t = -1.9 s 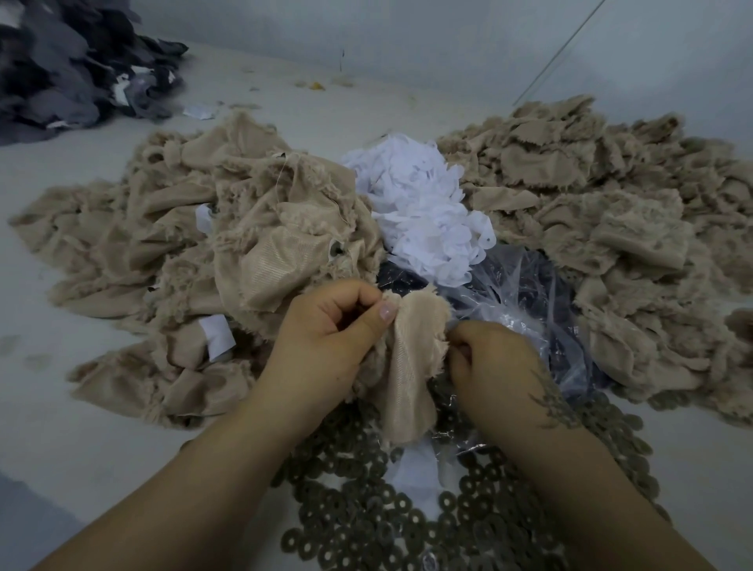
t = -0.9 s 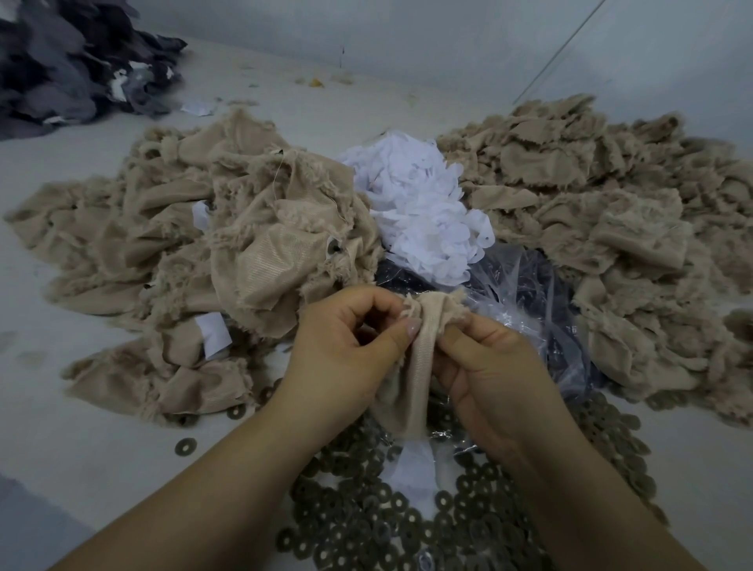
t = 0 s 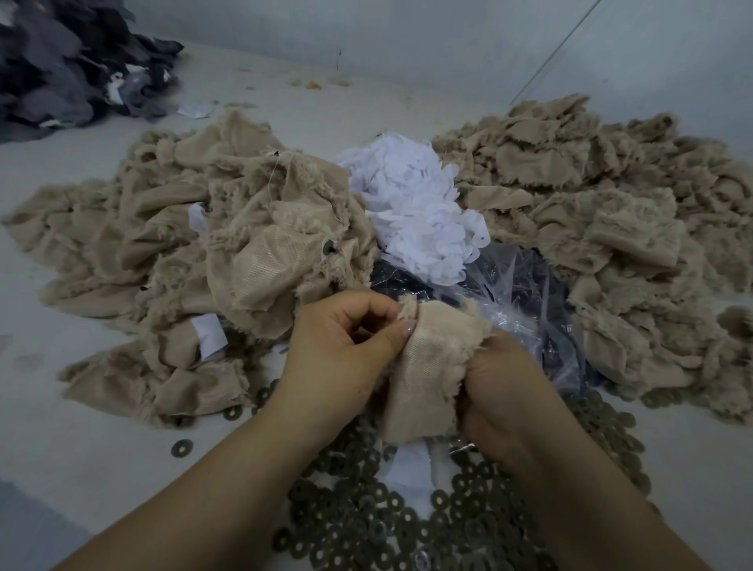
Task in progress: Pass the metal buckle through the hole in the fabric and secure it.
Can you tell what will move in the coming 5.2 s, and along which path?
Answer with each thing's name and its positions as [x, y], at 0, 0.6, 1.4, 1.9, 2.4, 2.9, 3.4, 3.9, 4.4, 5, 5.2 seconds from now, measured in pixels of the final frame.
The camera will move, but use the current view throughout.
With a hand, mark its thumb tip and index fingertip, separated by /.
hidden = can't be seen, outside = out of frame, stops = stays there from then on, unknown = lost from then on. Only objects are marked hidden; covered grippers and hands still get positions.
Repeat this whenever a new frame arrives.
beige plush fabric piece: [428, 367] [432, 362] [423, 380] [425, 391] [417, 396] [417, 390] [421, 388] [414, 402] [411, 402] [402, 394] [399, 395]
left hand: [412, 322]/[413, 317] [406, 320]/[410, 328] [420, 319]/[423, 318] [419, 325]/[428, 307] [425, 337]/[431, 318] [415, 335]/[414, 318] [419, 339]/[411, 321] [411, 339]/[415, 325] [404, 325]/[417, 320] [414, 263]/[412, 268] [415, 280]/[412, 273]
right hand: [422, 335]/[404, 334] [463, 292]/[420, 324] [428, 321]/[422, 308] [428, 325]/[419, 313] [417, 334]/[408, 327] [422, 330]/[420, 320] [427, 329]/[423, 316] [416, 331]/[412, 327] [418, 337]/[418, 330] stops

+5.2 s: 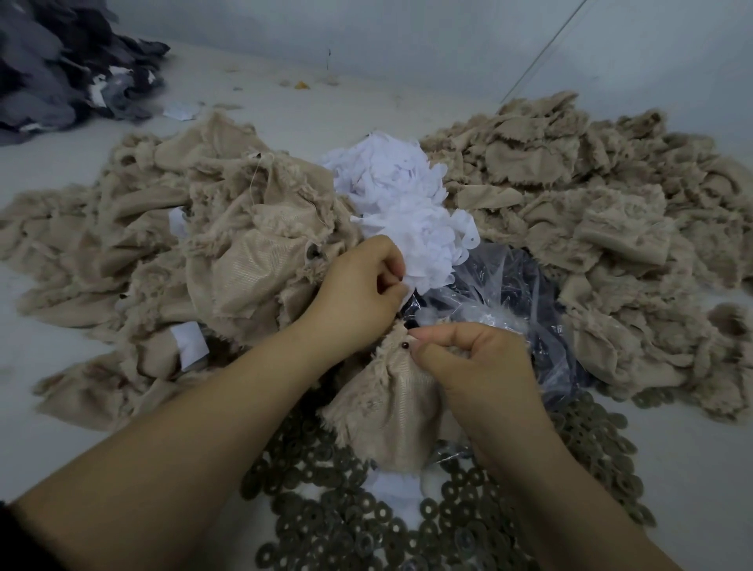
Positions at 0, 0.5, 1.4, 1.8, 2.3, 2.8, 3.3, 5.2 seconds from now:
beige plush fabric piece: [386, 403] [389, 400] [388, 361] [378, 391] [389, 433] [389, 446] [384, 437] [385, 428]
white fabric strip with holes: hidden hidden [407, 291] [403, 304] [401, 344] [386, 360] hidden [447, 430]
small black buckle stud: [405, 345] [408, 343] [409, 301] [399, 329] [407, 369] [399, 384] hidden hidden
left hand: [402, 283]/[399, 276] [395, 300]/[407, 281] [390, 290]/[422, 275] [391, 262]/[422, 262] [408, 270]/[425, 279] [387, 348]/[391, 347] [420, 318]/[420, 320] [421, 364]/[418, 359]
right hand: [406, 340]/[406, 336] [410, 338]/[415, 320] [395, 310]/[388, 309] [396, 342]/[393, 338] [405, 378]/[399, 377] [399, 383]/[393, 378] [402, 368]/[394, 367] [405, 345]/[400, 329]

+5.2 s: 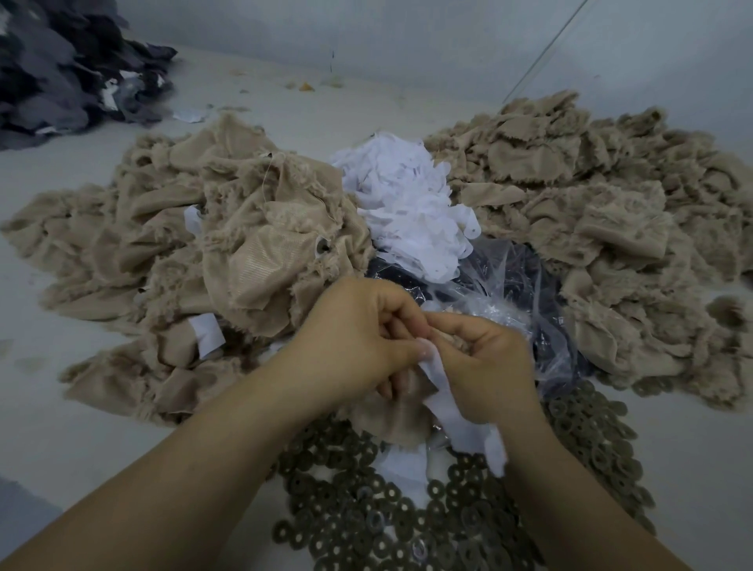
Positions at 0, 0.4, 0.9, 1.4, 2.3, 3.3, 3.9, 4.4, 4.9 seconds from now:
beige plush fabric piece: [394, 412] [393, 409] [395, 410] [399, 410] [395, 414] [393, 405] [415, 414] [413, 413] [410, 409]
white fabric strip with holes: [453, 412] [432, 378] [432, 373] [436, 376] [435, 377] [434, 375] [445, 398] [445, 395] [446, 391]
left hand: [428, 351]/[425, 346] [411, 326]/[408, 334] [404, 323]/[405, 335] [407, 320]/[408, 332] [393, 343]/[398, 339] [388, 335]/[391, 341] [415, 348]/[422, 333] [420, 344]/[419, 340] [422, 342]/[419, 342]
right hand: [413, 334]/[407, 318] [413, 330]/[413, 322] [415, 330]/[414, 325] [419, 330]/[414, 324] [412, 338]/[413, 334] [415, 336]/[419, 338] [419, 336]/[420, 333] [421, 332]/[411, 343] [427, 329]/[417, 340]

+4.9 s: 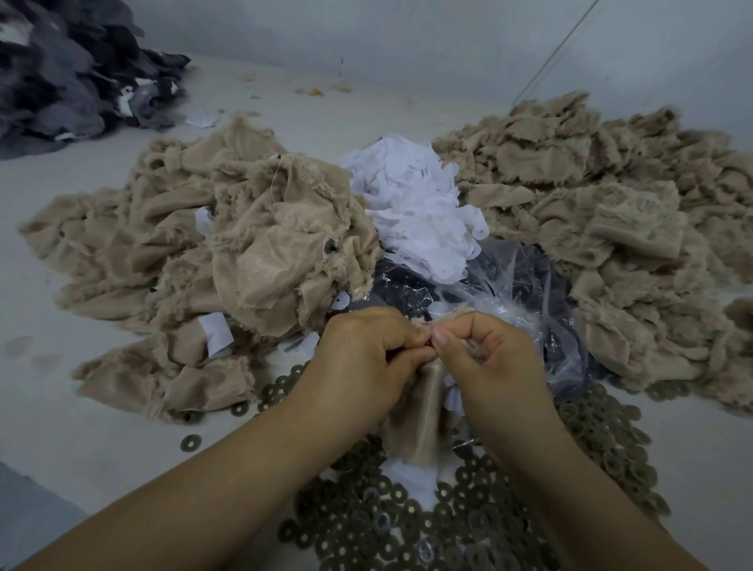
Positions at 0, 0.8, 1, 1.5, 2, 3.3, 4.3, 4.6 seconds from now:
beige plush fabric piece: [416, 410] [423, 385] [434, 385] [412, 372] [401, 359] [413, 388] [443, 364] [448, 358]
white fabric strip with holes: [453, 392] [442, 389] [436, 408] [406, 382] [416, 365] [430, 330] [440, 370] [439, 368]
small black buckle stud: hidden hidden [409, 357] [389, 329] hidden [386, 345] [384, 363] [386, 356]
dark metal washer: [428, 337] [414, 353] [410, 358] [389, 330] hidden [386, 345] [384, 363] [386, 356]
left hand: [429, 342]/[426, 342] [425, 339]/[405, 336] [435, 355]/[419, 342] [408, 328]/[414, 303] [388, 302]/[400, 277] [406, 341]/[421, 339] [440, 357]/[396, 367] [428, 347]/[434, 295]
right hand: [434, 329]/[424, 340] [445, 311]/[442, 317] [439, 308]/[410, 340] [453, 314]/[446, 316] [422, 349]/[409, 355] [442, 323]/[453, 288] [454, 299]/[420, 340] [450, 322]/[429, 318]

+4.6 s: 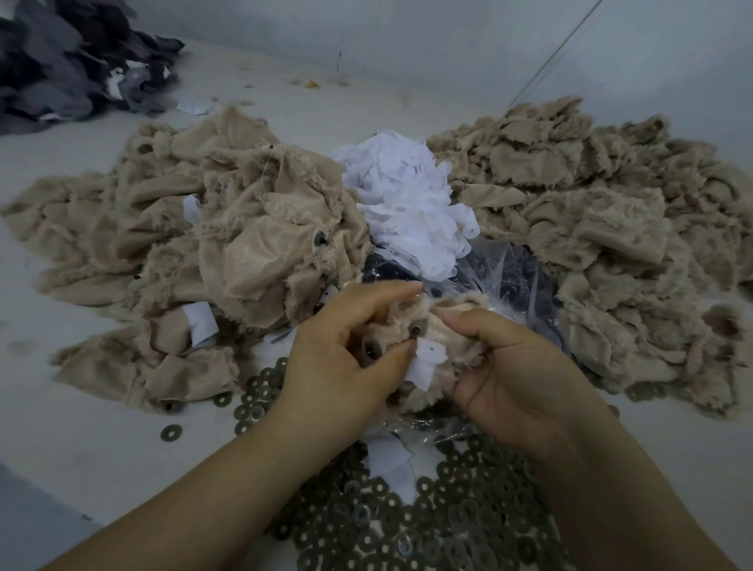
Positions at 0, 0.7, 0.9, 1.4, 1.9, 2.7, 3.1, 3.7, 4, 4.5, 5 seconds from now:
beige plush fabric piece: [433, 353] [435, 354] [440, 347] [439, 346] [439, 344] [426, 356] [414, 349] [409, 348] [391, 340] [399, 346] [404, 344]
white fabric strip with holes: [424, 363] [415, 388] [428, 391] [406, 362] [412, 356] [396, 359] [385, 367] [378, 360] [362, 346] [372, 355] [375, 353]
small black buckle stud: [372, 350] hidden hidden hidden hidden hidden [356, 373] [350, 368] [334, 355] [344, 364] [346, 363]
dark metal washer: [372, 350] hidden hidden hidden hidden hidden [357, 374] [352, 368] [335, 355] [345, 364] [347, 363]
left hand: [414, 342]/[422, 291] [411, 359]/[434, 357] [430, 368]/[447, 363] [414, 333]/[421, 321] [420, 332]/[423, 331] [408, 325]/[388, 319] [397, 327]/[383, 328] [386, 323]/[373, 326] [368, 306]/[353, 309] [379, 316]/[365, 320] [386, 315]/[370, 322]
right hand: [437, 317]/[416, 313] [437, 307]/[399, 320] [440, 312]/[406, 321] [430, 305]/[391, 318] [419, 317]/[406, 326] [417, 325]/[392, 325] [440, 363]/[442, 359] [426, 387]/[413, 356] [415, 376]/[406, 371] [418, 366]/[431, 364] [411, 344]/[411, 314]

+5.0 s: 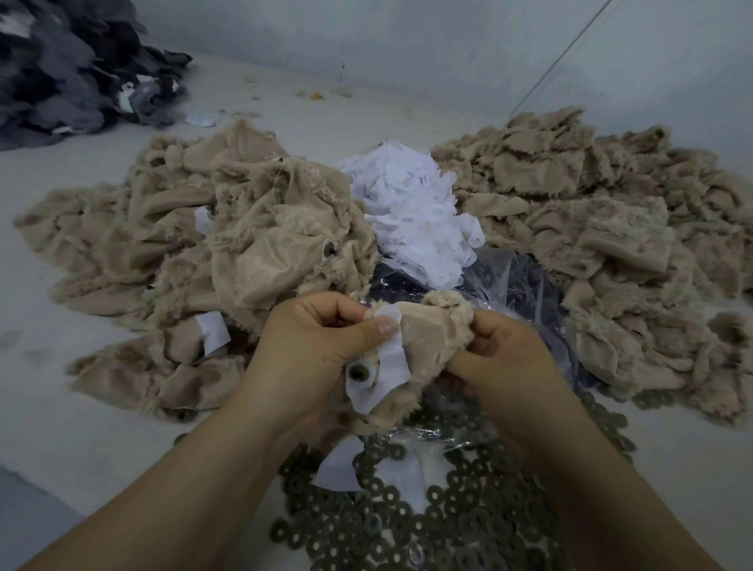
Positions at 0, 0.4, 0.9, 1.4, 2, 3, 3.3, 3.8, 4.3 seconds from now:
beige plush fabric piece: [414, 353] [432, 373] [441, 372] [442, 373] stops
white fabric strip with holes: [386, 363] [401, 375] [409, 383] [408, 381] [418, 380] [416, 375] [421, 395] [414, 387] [410, 393]
small black buckle stud: [358, 372] [370, 380] [380, 387] [378, 382] [388, 384] hidden hidden hidden hidden
dark metal washer: [359, 372] [372, 380] [381, 387] [380, 382] [389, 384] hidden hidden hidden hidden
left hand: [397, 325]/[381, 331] [420, 341]/[401, 339] [434, 348]/[412, 346] [439, 345]/[414, 346] [438, 349]/[428, 343] [437, 336]/[441, 325] [446, 356]/[443, 354] [428, 337]/[423, 335] [430, 322]/[416, 342]
right hand: [420, 353]/[420, 323] [419, 341]/[396, 330] [431, 344]/[424, 354] [449, 328]/[423, 336] [439, 329]/[421, 335] [447, 314]/[432, 343] [450, 313]/[435, 345] [445, 321]/[432, 339] [441, 323]/[423, 332]

